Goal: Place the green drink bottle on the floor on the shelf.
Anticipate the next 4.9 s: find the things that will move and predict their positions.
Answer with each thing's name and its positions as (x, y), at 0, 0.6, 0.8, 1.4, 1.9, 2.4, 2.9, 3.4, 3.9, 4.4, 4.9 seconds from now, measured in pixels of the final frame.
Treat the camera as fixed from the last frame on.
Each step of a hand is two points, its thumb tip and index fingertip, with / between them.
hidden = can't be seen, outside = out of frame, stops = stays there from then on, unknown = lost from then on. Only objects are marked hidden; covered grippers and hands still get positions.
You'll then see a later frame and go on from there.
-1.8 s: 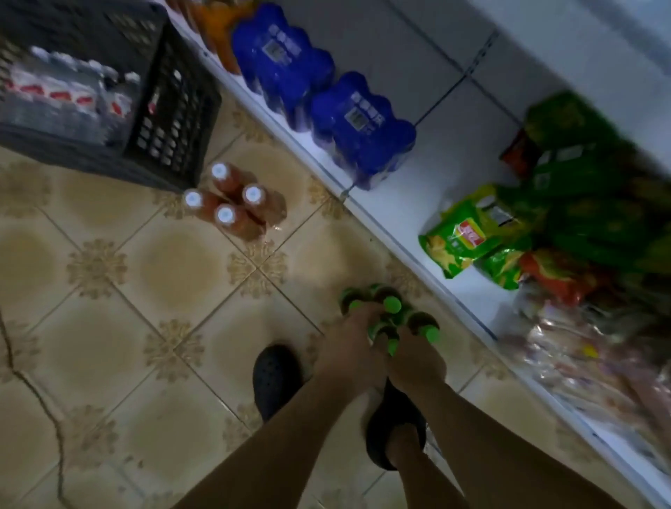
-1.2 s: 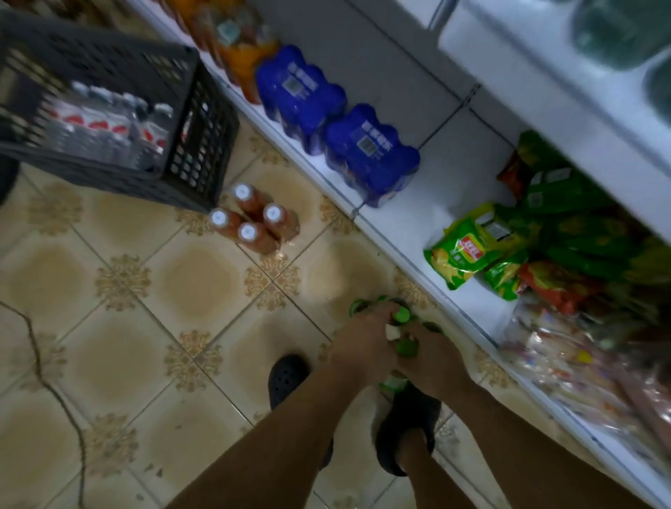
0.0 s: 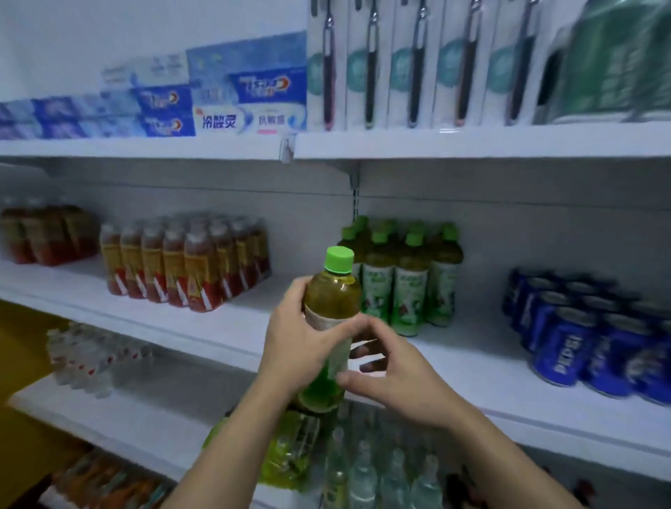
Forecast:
green tea bottle with green cap: (328, 327) (464, 297) (458, 283) (454, 283) (452, 278) stops
left hand: (370, 321)/(338, 292) (484, 294)/(453, 267) (465, 296)/(446, 279) (432, 317)/(429, 307) (416, 358)/(419, 351) outside outside outside outside outside outside
right hand: (335, 378)/(340, 328) (461, 310)/(464, 301) (450, 288)/(448, 289) (439, 303)/(457, 285) (452, 346)/(456, 329) outside outside outside outside outside outside

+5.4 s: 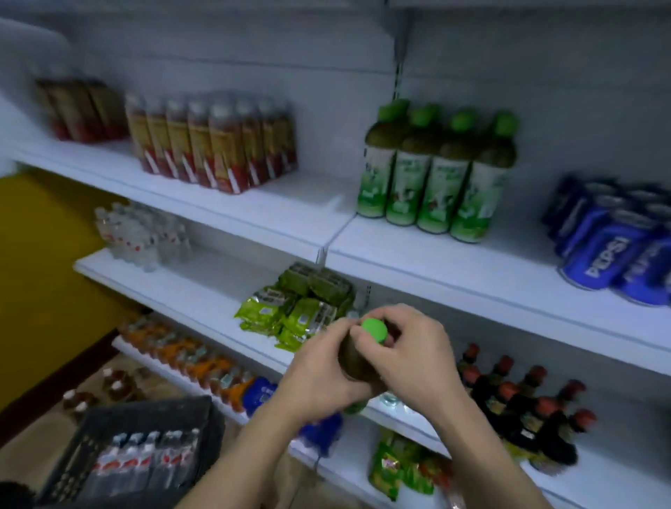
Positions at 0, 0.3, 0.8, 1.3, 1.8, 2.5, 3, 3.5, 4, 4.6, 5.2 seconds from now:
green tea bottle with green cap: (362, 359) (426, 292) (568, 215) (556, 162) (528, 165) (535, 152) stops
green tea bottle with green cap: outside outside outside outside outside outside outside outside outside outside (307, 397)
left hand: (382, 389)/(373, 330) (461, 307)/(445, 252) (596, 212)/(602, 164) (574, 190)/(551, 162) (558, 221)/(541, 210) (472, 224)/(464, 205) (327, 366)/(325, 347) (328, 485)/(324, 468) outside outside (328, 405)/(308, 388)
right hand: (352, 330)/(359, 328) (425, 225)/(449, 232) (556, 183)/(568, 165) (545, 137)/(560, 130) (512, 141)/(529, 135) (498, 172)/(507, 150) (347, 394)/(348, 363) outside/(353, 488) outside outside/(371, 508) (302, 389)/(310, 382)

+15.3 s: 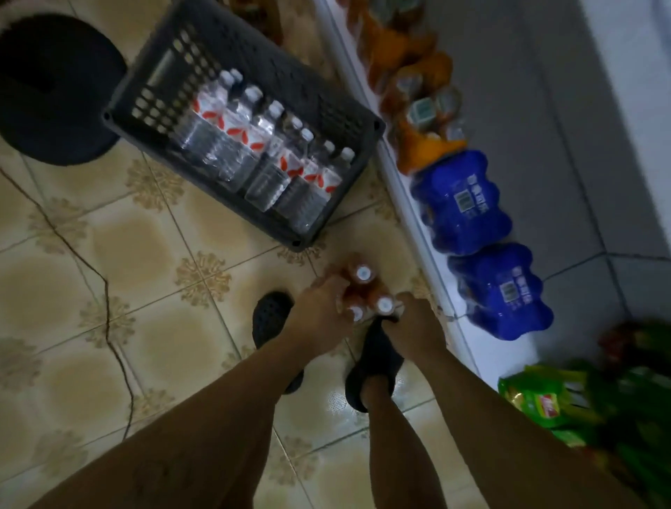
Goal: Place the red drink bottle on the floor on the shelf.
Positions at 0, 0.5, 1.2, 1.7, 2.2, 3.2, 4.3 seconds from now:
red drink bottle with white cap: (382, 300) (372, 302) (470, 166) hidden hidden hidden hidden
left hand: (352, 308)/(348, 283) (356, 295)/(359, 274) (470, 236)/(463, 116) unknown
right hand: (382, 321)/(390, 302) (374, 307)/(378, 290) (468, 157)/(494, 121) unknown

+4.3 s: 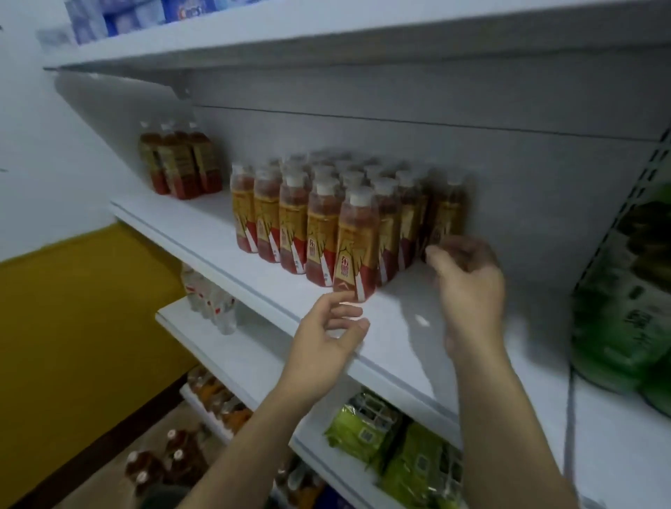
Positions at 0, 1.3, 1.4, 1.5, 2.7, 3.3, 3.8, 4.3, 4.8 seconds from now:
red drink bottle with white cap: outside outside outside outside outside (86, 428) (249, 347) (437, 248) (434, 233)
left hand: (366, 319)/(357, 296) outside outside outside outside (85, 425)/(104, 380) (262, 345)/(258, 287) (447, 263)/(406, 229) (427, 285)/(417, 259)
right hand: (431, 247)/(443, 237) outside outside outside outside (113, 410)/(121, 375) (206, 377)/(259, 312) (424, 259)/(437, 257) (416, 253)/(451, 234)

